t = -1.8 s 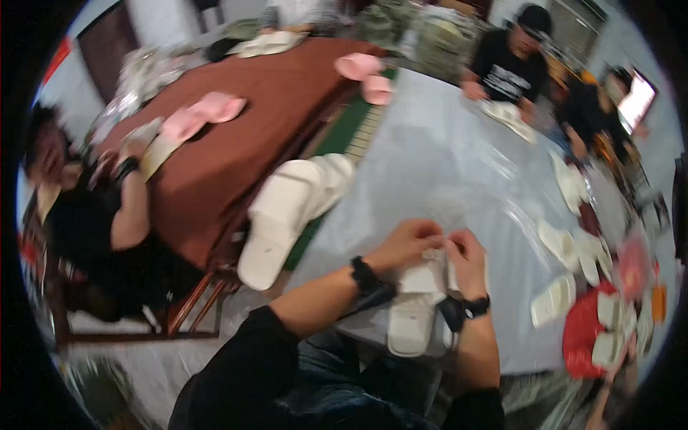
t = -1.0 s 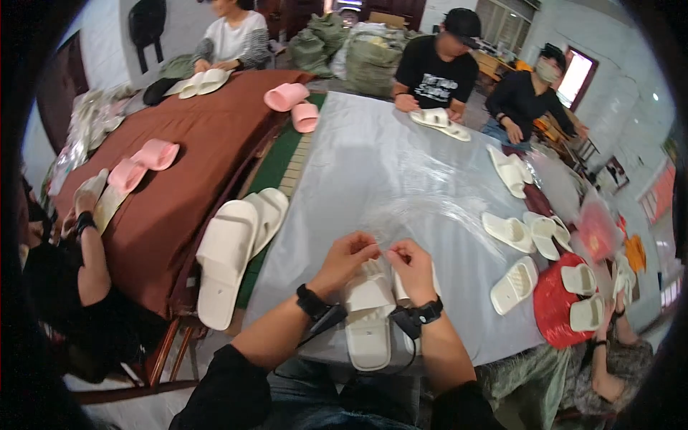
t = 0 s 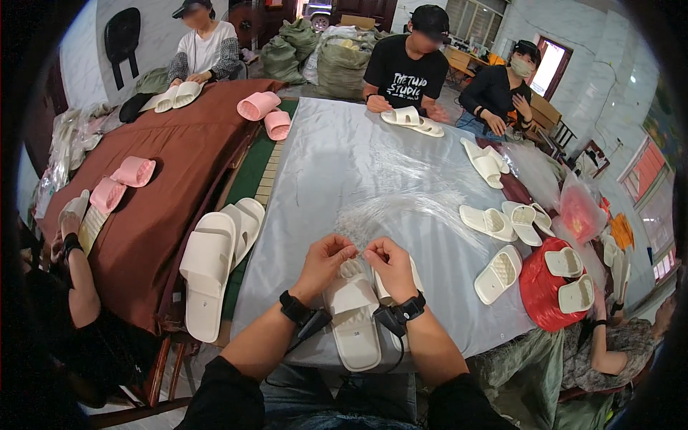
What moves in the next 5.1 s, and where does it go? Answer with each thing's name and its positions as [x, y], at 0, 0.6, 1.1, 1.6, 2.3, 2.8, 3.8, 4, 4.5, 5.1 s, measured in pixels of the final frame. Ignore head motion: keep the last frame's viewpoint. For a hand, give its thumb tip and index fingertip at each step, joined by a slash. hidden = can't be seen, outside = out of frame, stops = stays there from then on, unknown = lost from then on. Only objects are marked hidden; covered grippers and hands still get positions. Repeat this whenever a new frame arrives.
pair of white slippers: [367, 306] [367, 306] [367, 306] [367, 306] [367, 306] [367, 306] [367, 306] [369, 306] [387, 300] [570, 244]
right hand: [367, 253]/[369, 251] [369, 254]/[370, 253] [366, 255]/[369, 255] [367, 254]/[369, 253] [365, 254]/[367, 252] [364, 257]/[365, 255] [375, 337]/[371, 317] [374, 324]/[374, 305] [375, 316]/[384, 290] [570, 255]/[578, 248]

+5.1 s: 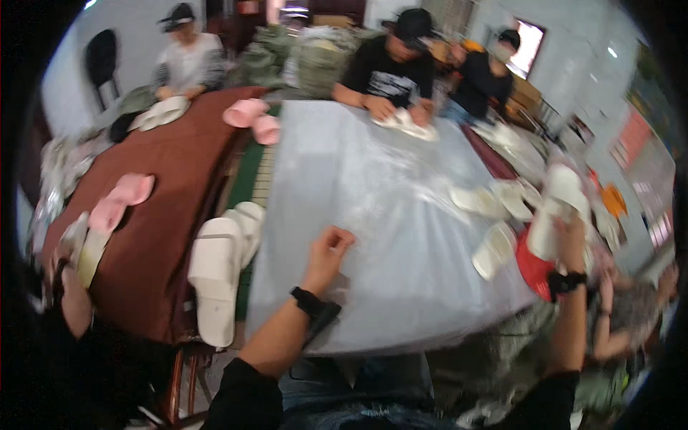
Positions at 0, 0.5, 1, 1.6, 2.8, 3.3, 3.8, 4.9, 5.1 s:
pink slipper: [107, 214] [107, 214] [107, 214] [107, 214] [109, 218] [95, 150] [310, 218] [412, 286] [416, 301]
pink slipper: [132, 189] [132, 189] [132, 189] [132, 189] [132, 189] [122, 183] [329, 272] [360, 267] [354, 287]
left hand: [350, 238]/[349, 239] [355, 239]/[350, 245] [362, 236]/[352, 245] [268, 244]/[260, 258] [114, 213]/[88, 211] [81, 147]/[92, 143] [270, 234]/[276, 194] [377, 271]/[358, 245] [388, 281]/[376, 278]
right hand: [559, 221]/[566, 214] [559, 213]/[565, 213] [437, 216]/[438, 207] [398, 225]/[395, 222] [410, 232]/[406, 230] [403, 231]/[398, 229] [408, 232]/[406, 205] [430, 280]/[446, 251] [429, 305]/[425, 270]

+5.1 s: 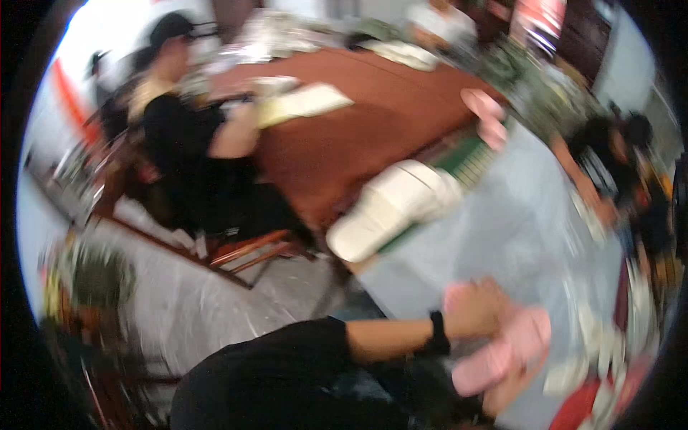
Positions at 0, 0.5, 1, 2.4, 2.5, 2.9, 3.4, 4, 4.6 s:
pink slipper: [505, 350] [502, 335] [506, 334] [498, 320] stops
pink slipper: [469, 303] [458, 307] [460, 313] [460, 312] [459, 311] [458, 312] [458, 311] [457, 307] [464, 307]
left hand: [498, 320]/[492, 310] [481, 301]/[496, 277] [487, 309]/[504, 297] [491, 311]/[502, 296] [489, 310]/[499, 296] [489, 313]/[498, 298] [489, 310]/[497, 295] [487, 305]/[491, 292] [493, 290]/[509, 268]
right hand: [506, 363]/[528, 335] [519, 346]/[539, 327] [523, 345]/[540, 324] [538, 299]/[543, 284] [548, 288]/[553, 275] [535, 295]/[539, 287] [530, 291]/[535, 281] [543, 286]/[546, 280] [542, 288]/[543, 282]

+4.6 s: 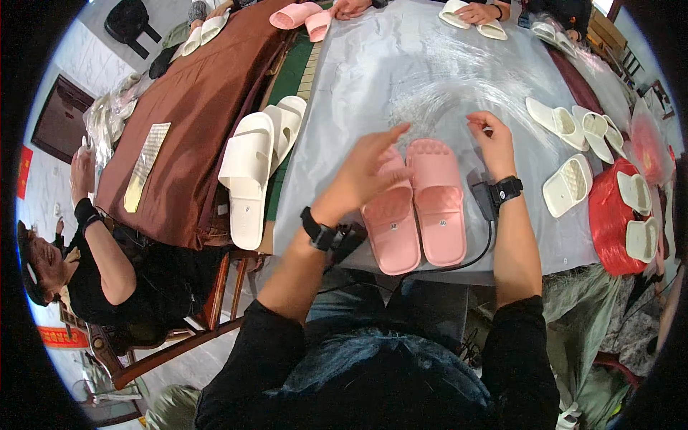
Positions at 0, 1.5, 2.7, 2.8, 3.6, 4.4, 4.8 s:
thin clear plastic tie: hidden hidden [448, 130] [447, 131] [538, 225] [429, 225] [401, 211]
left hand: [406, 170]/[405, 136] [388, 132]/[384, 127] [432, 123]/[442, 112] [433, 123]/[450, 111] [417, 111]/[437, 100] [372, 126]/[383, 115] [386, 153]/[391, 145]
right hand: [473, 127]/[470, 119] [465, 132]/[464, 129] [453, 132]/[451, 133] [452, 137]/[451, 136] [600, 243]/[600, 244] [443, 245]/[440, 237] [417, 229]/[412, 222]

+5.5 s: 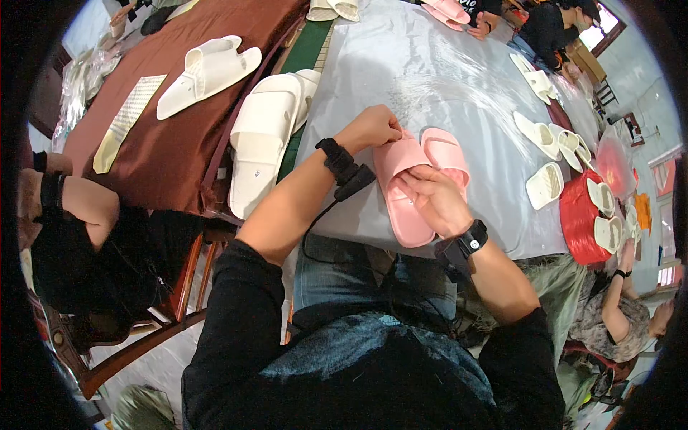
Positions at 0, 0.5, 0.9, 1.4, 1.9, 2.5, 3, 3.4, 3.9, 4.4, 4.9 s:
pink slipper: [446, 163] [446, 163] [446, 163] [446, 163] [446, 163] [446, 163] [446, 163] [450, 178] [453, 176] stops
pink slipper: [405, 187] [405, 184] [403, 181] [406, 179] [412, 195] [431, 196] stops
thin clear plastic tie: [402, 142] hidden hidden hidden [393, 134] [444, 169] [453, 177] hidden hidden hidden hidden
left hand: [400, 136]/[396, 137] [401, 141]/[396, 143] [396, 136]/[385, 132] [394, 139]/[387, 140] [388, 123]/[387, 119] [436, 106]/[433, 103] [443, 135]/[442, 132] [445, 140]/[440, 138] [450, 138]/[447, 138] [455, 140]/[448, 137] [458, 139]/[453, 137]
right hand: [412, 180]/[406, 174] [400, 172]/[391, 158] [398, 171]/[394, 155] [395, 166]/[395, 150] [410, 194]/[405, 185] [476, 224]/[462, 224] [468, 200]/[459, 209] [452, 170]/[446, 174] [449, 168]/[443, 169] stops

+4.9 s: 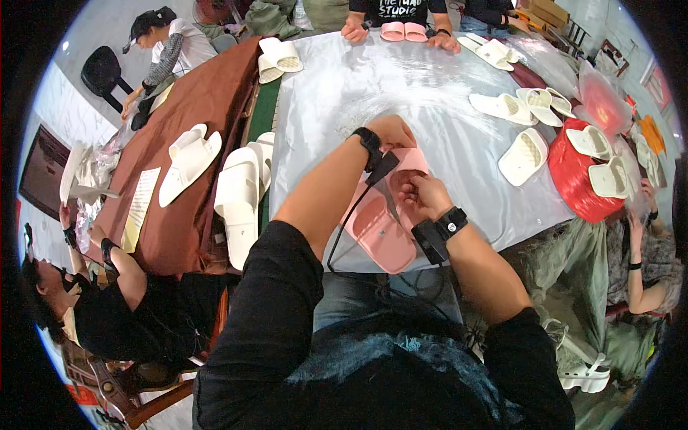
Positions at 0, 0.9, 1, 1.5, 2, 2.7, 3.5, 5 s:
thin clear plastic tie: hidden [394, 124] [389, 127] [385, 139] [381, 142] [375, 148] [374, 149] [384, 143]
left hand: [415, 147]/[412, 147] [391, 122]/[391, 121] [384, 126]/[384, 127] [375, 135]/[373, 136] [377, 143]/[379, 147] [363, 147]/[363, 147] [367, 152]/[366, 148] [376, 146]/[375, 145]
right hand: [413, 178]/[406, 177] [398, 126]/[397, 130] [392, 125]/[391, 129] [394, 139]/[395, 140] [400, 139]/[403, 141] [385, 148]/[388, 147] [383, 153]/[382, 150] [396, 147]/[397, 145]

